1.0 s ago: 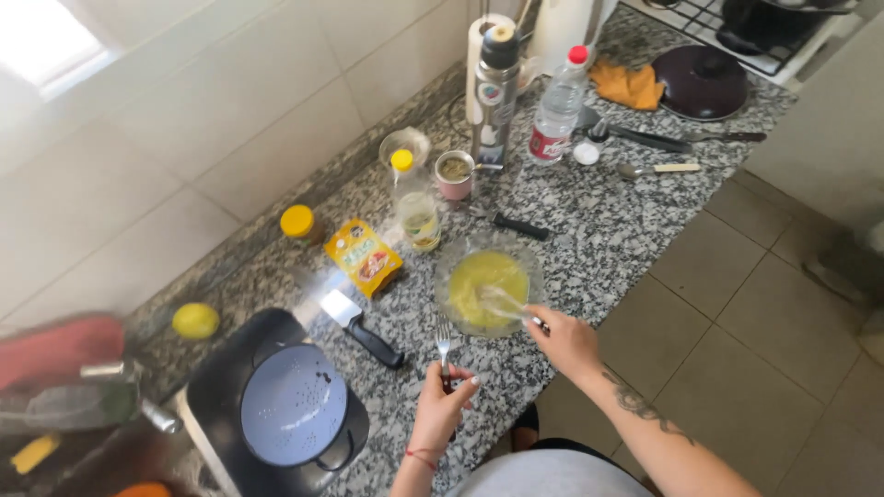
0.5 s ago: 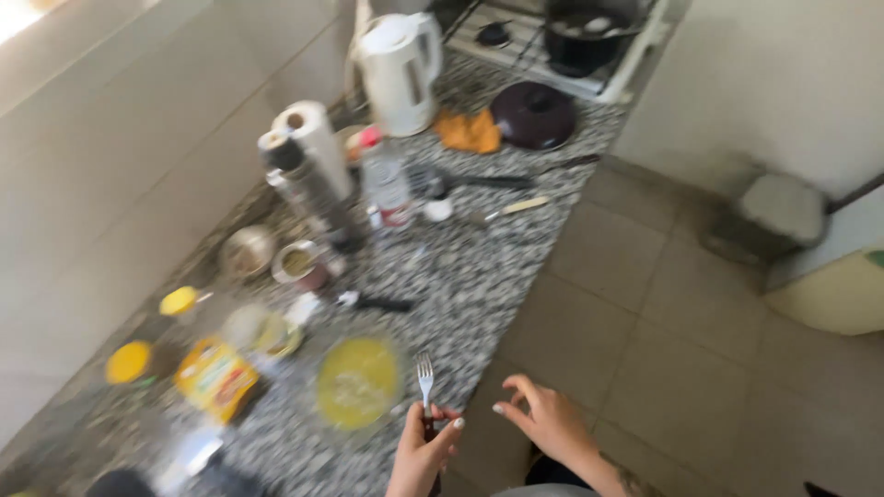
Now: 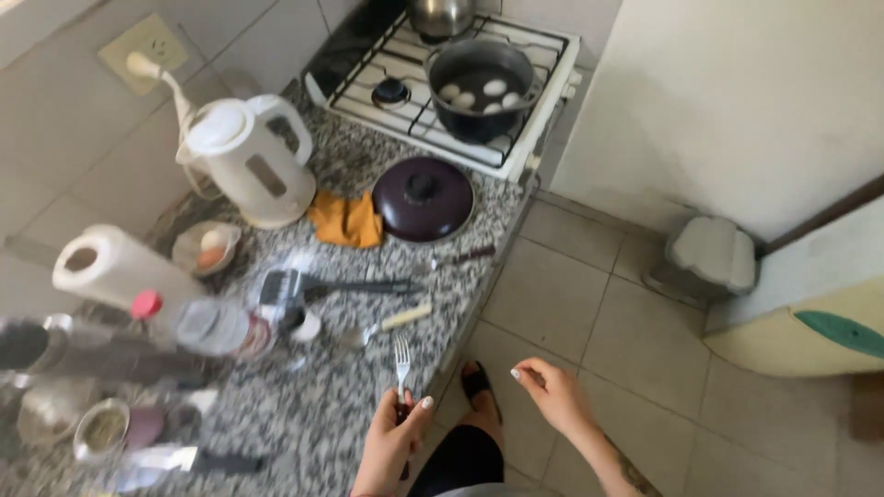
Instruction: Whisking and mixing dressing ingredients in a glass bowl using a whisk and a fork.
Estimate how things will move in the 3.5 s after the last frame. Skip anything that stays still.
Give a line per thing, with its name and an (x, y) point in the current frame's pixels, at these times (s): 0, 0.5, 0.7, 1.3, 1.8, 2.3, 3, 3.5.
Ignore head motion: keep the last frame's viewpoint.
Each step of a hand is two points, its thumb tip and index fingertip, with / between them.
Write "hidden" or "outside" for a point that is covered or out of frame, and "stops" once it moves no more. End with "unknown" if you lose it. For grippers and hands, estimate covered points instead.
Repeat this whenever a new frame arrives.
metal fork with dark handle: (402, 391) (430, 231) (434, 225) (482, 208) (488, 250) outside (224, 446) (207, 449)
left hand: (424, 396)/(410, 412) (456, 238)/(444, 247) (459, 224)/(453, 234) (505, 199)/(505, 214) (497, 225)/(495, 241) outside outside outside
right hand: (516, 372)/(516, 378) (556, 161)/(553, 165) (537, 141)/(533, 143) (531, 151)/(537, 149) (530, 247)/(536, 258) outside (247, 452)/(255, 431) (236, 458)/(225, 434)

